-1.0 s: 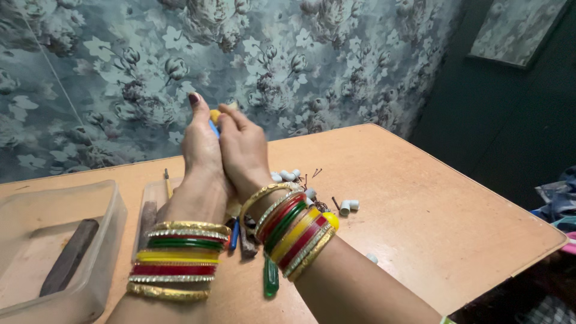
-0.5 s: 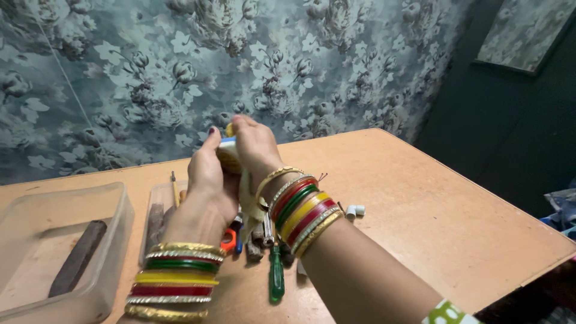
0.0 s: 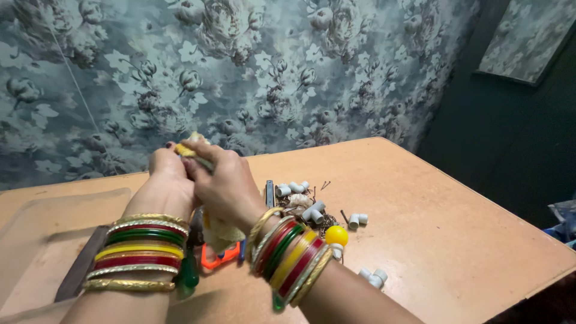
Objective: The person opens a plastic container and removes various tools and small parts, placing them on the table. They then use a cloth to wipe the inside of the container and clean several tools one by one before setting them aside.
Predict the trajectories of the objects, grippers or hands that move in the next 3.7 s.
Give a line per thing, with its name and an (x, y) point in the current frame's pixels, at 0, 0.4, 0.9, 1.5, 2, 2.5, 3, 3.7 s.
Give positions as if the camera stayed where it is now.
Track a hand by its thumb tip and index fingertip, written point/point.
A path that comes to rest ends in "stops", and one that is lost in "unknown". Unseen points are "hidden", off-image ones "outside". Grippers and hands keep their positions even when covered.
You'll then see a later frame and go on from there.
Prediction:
blue and white tape measure: (205, 174) (179, 189) (127, 168) (100, 251) (95, 257) (89, 265) stops
pale yellow cloth: (216, 221) (190, 167) (180, 185) (159, 266) (191, 252) (289, 215) (295, 232) (269, 193)
left hand: (172, 146)/(191, 144) (186, 148)/(203, 145) (112, 150)/(134, 139) (127, 213)/(122, 207) (148, 199)/(141, 185) (251, 204)/(247, 194) (249, 210)/(243, 198) (247, 144)/(238, 145)
right hand: (185, 161)/(186, 143) (171, 170)/(176, 155) (209, 133)/(218, 136) (114, 229)/(128, 208) (147, 209)/(153, 197) (261, 196)/(263, 184) (266, 206)/(267, 200) (261, 139)/(268, 136)

